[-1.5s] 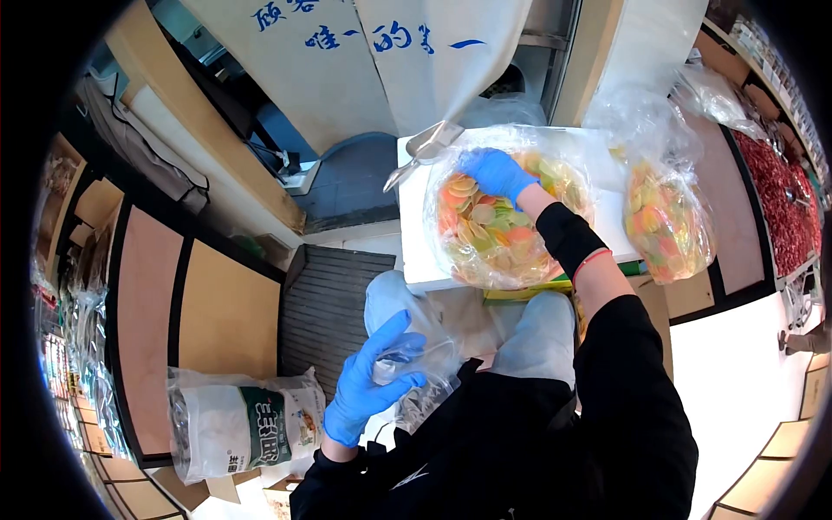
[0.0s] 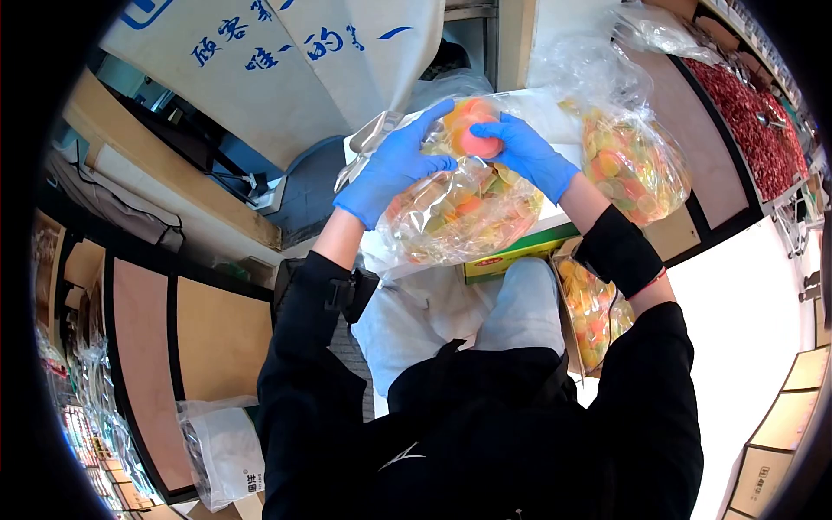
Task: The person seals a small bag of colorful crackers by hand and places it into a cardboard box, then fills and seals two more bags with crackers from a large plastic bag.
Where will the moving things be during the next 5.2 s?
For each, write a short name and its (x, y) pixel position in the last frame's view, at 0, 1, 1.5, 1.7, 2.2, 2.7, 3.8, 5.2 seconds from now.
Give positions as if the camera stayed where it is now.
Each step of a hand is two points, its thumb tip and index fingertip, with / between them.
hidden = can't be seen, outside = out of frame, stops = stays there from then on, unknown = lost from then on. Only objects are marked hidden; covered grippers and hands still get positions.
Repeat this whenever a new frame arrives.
small clear zip bag: (419, 214) (393, 219) (394, 217) (399, 222) (413, 218) (402, 206) (365, 216) (414, 205)
handful of pink and orange crackers: (474, 129) (477, 176) (463, 195) (462, 195) (441, 203) (382, 241) (356, 250) (376, 234)
left hand: (456, 164)/(452, 107) (457, 166)/(457, 157) (453, 152)/(451, 154) (453, 146)/(452, 149) (458, 129)/(456, 135) (396, 111)/(397, 124) (324, 142)/(328, 139) (453, 132)/(431, 135)
right hand: (474, 125)/(468, 115) (474, 160)/(459, 156) (454, 178)/(446, 167) (448, 184)/(443, 173) (444, 180)/(431, 170) (463, 130)/(457, 124) (434, 167)/(429, 163) (490, 154)/(489, 151)

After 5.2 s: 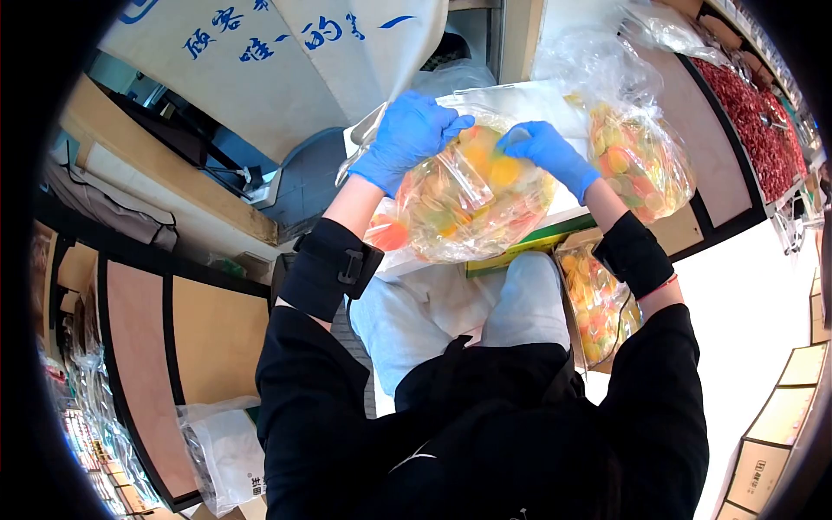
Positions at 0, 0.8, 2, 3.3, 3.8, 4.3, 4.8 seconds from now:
small clear zip bag: (426, 201) (430, 205) (415, 225) (413, 222) (406, 225) (395, 230) (403, 231)
handful of pink and orange crackers: (386, 233) (394, 234) (392, 248) (384, 257) (382, 262) (377, 269) (378, 271)
handful of yellow and orange crackers: (494, 156) (472, 150) hidden hidden hidden hidden hidden
left hand: (469, 126)/(444, 128) (477, 126)/(465, 129) (413, 169)/(405, 166) (434, 168)/(420, 173) (420, 172)/(409, 177) (409, 178)/(400, 182) (413, 176)/(404, 182)
right hand: (503, 149)/(501, 146) (466, 164)/(458, 162) (479, 218)/(463, 174) (455, 191)/(452, 164) (473, 149)/(461, 139) (442, 207)/(424, 184) (472, 156)/(463, 121)

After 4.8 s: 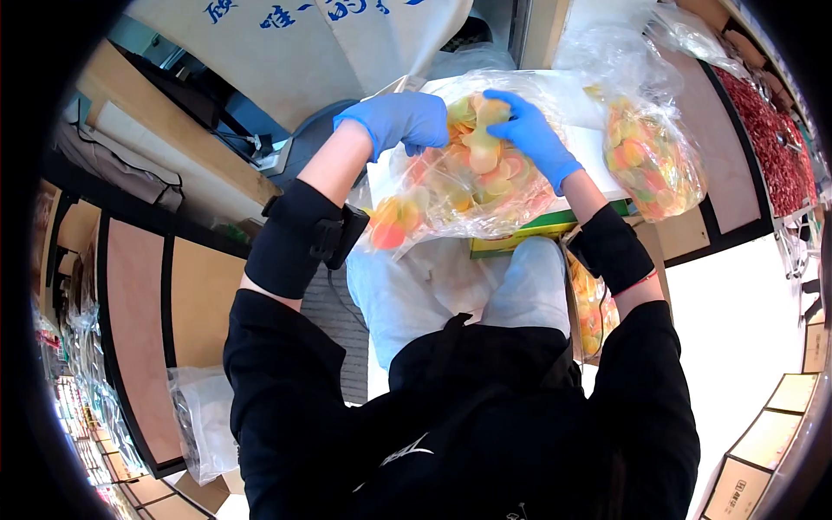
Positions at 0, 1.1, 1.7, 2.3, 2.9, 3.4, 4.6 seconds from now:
small clear zip bag: (416, 195) (427, 192) (409, 191) (419, 192) (431, 187) (439, 185) (448, 181)
handful of yellow and green crackers: (486, 127) (453, 162) hidden hidden hidden hidden hidden
handful of orange and yellow crackers: hidden hidden hidden (501, 114) (489, 126) (480, 144) hidden
left hand: (431, 142)/(421, 147) (457, 137)/(436, 139) (423, 127)/(418, 128) (439, 128)/(428, 133) (450, 124)/(439, 134) (464, 127)/(463, 122) (499, 117)/(501, 109)
right hand: (491, 130)/(484, 96) (474, 134)/(463, 127) (471, 158)/(455, 137) (498, 113)/(506, 93) (482, 130)/(482, 123) (480, 151)/(471, 140) (454, 150)/(437, 134)

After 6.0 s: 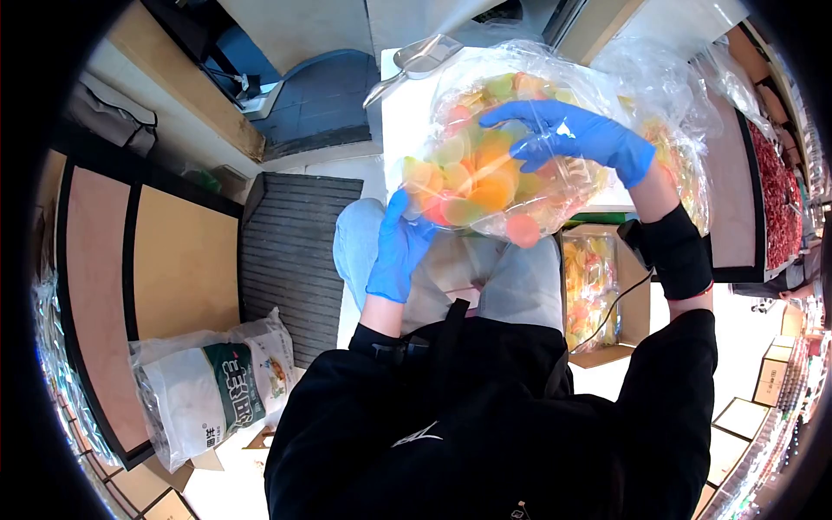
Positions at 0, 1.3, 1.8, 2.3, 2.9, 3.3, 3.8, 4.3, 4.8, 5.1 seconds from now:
small clear zip bag: (478, 179) (423, 196) (360, 186) (397, 199) (472, 183) (470, 174) (467, 181) (460, 187) (433, 188) (311, 193)
handful of pink and orange crackers: hidden hidden (487, 130) (497, 125) (551, 137) (514, 129) (499, 158) (484, 176) hidden hidden
left hand: (401, 192)/(421, 172) (356, 221)/(368, 194) (310, 238)/(327, 205) (333, 235)/(350, 207) (404, 209)/(408, 186) (411, 208)/(417, 187) (401, 201)/(418, 186) (392, 222)/(415, 202) (369, 220)/(397, 190) (298, 245)/(314, 217)
right hand: (518, 145)/(490, 135) (582, 108)/(573, 83) (495, 143)/(483, 120) (507, 136)/(502, 116) (560, 142)/(553, 123) (531, 114)/(512, 104) (502, 138)/(482, 117) (511, 146)/(494, 141) (559, 104)/(543, 92) (505, 173)/(497, 145)

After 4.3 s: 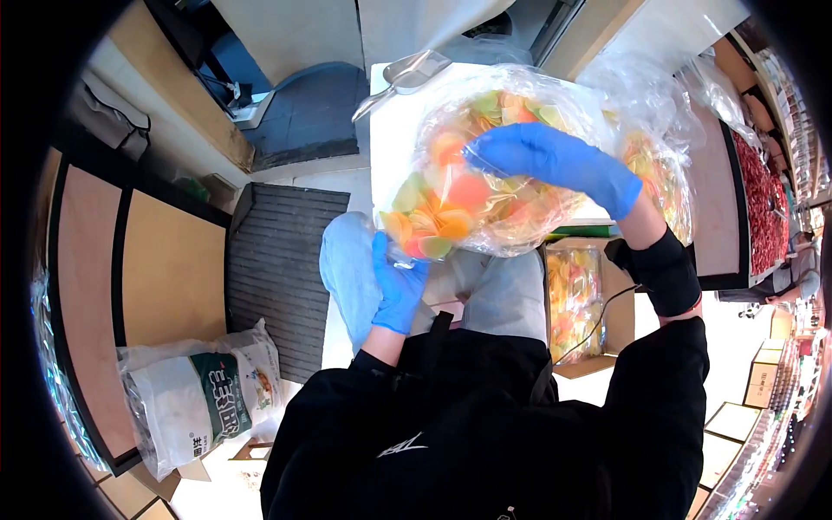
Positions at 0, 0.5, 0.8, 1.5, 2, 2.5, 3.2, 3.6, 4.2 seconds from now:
small clear zip bag: (445, 201) (418, 202) (299, 205) (339, 210) (435, 209) (453, 212) (453, 212) (431, 217) hidden
handful of pink crackers: hidden hidden hidden (460, 136) (530, 128) (485, 201) hidden hidden hidden
left hand: (378, 235)/(400, 216) (355, 233)/(384, 204) (286, 257)/(303, 229) (300, 255)/(320, 227) (370, 237)/(377, 217) (382, 238)/(395, 222) (405, 229)/(356, 203) (364, 243)/(373, 223) unknown
right hand: (493, 163)/(477, 157) (537, 124)/(523, 113) (488, 188)/(481, 160) (470, 154)/(470, 145) (545, 133)/(537, 120) (513, 172)/(502, 149) (500, 185)/(510, 181) (472, 177)/(475, 174) (517, 135)/(514, 115)

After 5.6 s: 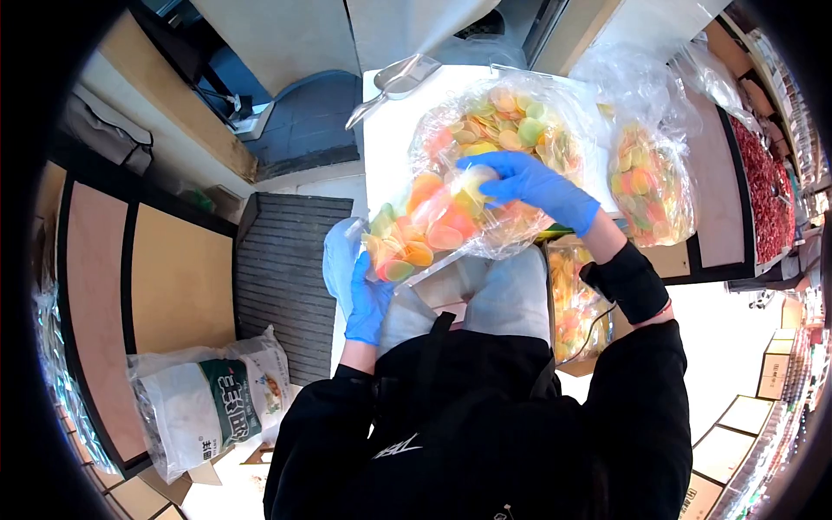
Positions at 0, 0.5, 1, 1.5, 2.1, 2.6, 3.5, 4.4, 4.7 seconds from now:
small clear zip bag: (429, 224) (426, 227) (432, 226) (452, 230) (568, 306) (571, 315) (576, 325) (582, 333) (574, 334)
handful of pale yellow crackers: (473, 186) (475, 183) (452, 191) (461, 202) hidden hidden hidden hidden hidden
left hand: (364, 252)/(375, 236) (363, 254)/(374, 237) (366, 255)/(379, 238) (382, 267)/(400, 242) (550, 313)/(566, 287) (557, 291)/(565, 283) (577, 303)/(584, 298) (571, 314)/(579, 311) (560, 318)/(570, 312)
right hand: (483, 187)/(466, 172) (483, 175)/(471, 164) (474, 179)/(458, 153) (535, 230)/(527, 216) (612, 320)/(612, 302) (616, 315)/(614, 308) (596, 317)/(598, 305) (601, 330)/(600, 320) (591, 329)/(588, 321)

